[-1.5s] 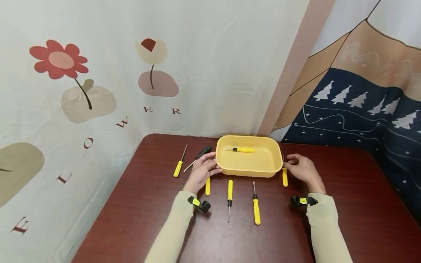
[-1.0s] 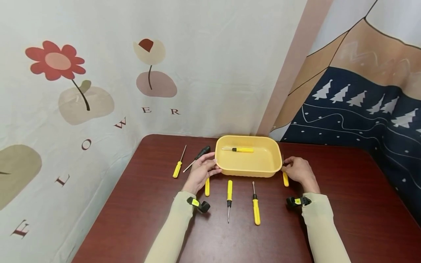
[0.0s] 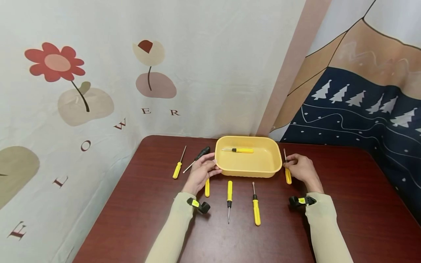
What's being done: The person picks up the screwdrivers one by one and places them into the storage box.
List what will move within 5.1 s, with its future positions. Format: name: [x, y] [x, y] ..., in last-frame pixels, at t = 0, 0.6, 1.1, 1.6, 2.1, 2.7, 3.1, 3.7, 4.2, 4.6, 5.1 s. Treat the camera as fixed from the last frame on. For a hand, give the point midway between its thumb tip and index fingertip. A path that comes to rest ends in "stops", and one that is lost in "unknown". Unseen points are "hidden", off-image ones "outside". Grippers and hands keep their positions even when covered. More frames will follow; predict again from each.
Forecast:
yellow screwdriver with black collar: [287, 168] [290, 163] [290, 159] [289, 157] [289, 156] [285, 150] [277, 150] [268, 153] [257, 153] [253, 151] [248, 152]
right hand: [280, 162] [284, 154] [285, 151] [284, 149] [283, 148] [278, 147] [270, 148] [259, 152] [247, 153] [245, 152] [240, 153]

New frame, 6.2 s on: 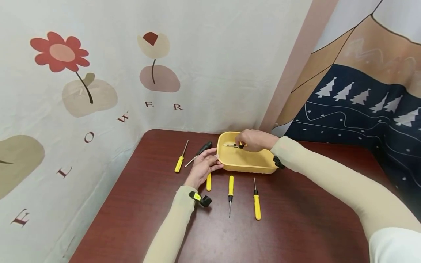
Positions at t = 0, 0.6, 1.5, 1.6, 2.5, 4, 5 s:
right hand: [235, 148] [232, 151] [231, 150] [231, 150] [229, 148] [247, 136] [264, 148]

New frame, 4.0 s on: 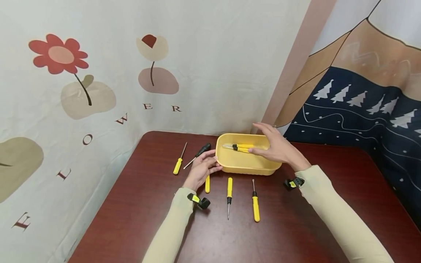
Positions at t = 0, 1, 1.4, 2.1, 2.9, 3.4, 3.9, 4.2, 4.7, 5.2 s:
right hand: [246, 138] [262, 149] [263, 160] [258, 176] [254, 189] [251, 195] [252, 197] [253, 198] [252, 197] [246, 195]

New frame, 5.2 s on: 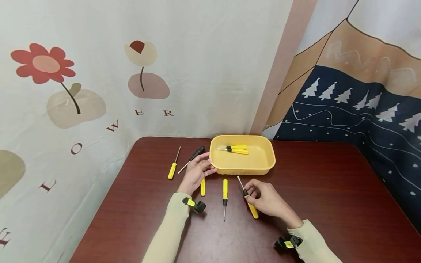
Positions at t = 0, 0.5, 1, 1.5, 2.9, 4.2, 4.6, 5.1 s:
yellow flathead screwdriver with black collar: [249, 199] [248, 193] [255, 184] [263, 174] [261, 152] [250, 152] [244, 152] [237, 153]
right hand: [241, 196] [241, 188] [248, 179] [257, 170] [253, 149] [242, 151] [237, 153] [228, 154]

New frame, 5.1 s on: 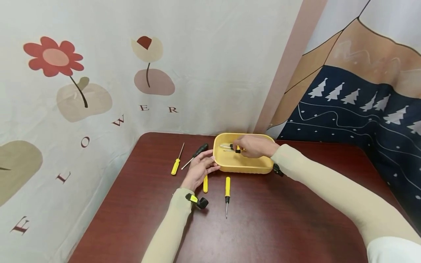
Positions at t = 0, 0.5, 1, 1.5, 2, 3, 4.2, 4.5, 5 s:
yellow flathead screwdriver with black collar: [241, 152] [235, 151] stops
right hand: [232, 152] [228, 151] [225, 151] [226, 152] [228, 151] [223, 150] [234, 138] [238, 140] [240, 149]

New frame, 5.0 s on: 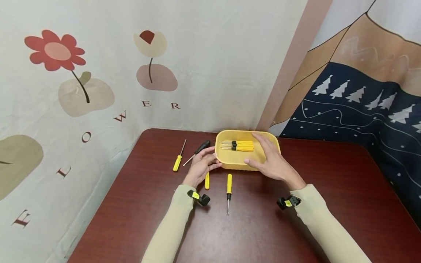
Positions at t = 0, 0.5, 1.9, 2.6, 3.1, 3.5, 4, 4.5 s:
yellow Phillips screwdriver with black collar: [229, 193] [229, 193] [229, 193] [229, 192] [231, 192] [232, 192] [231, 188] [233, 182]
right hand: [243, 147] [237, 162] [226, 186] [224, 190] [225, 192] [224, 193] [222, 189] [224, 182]

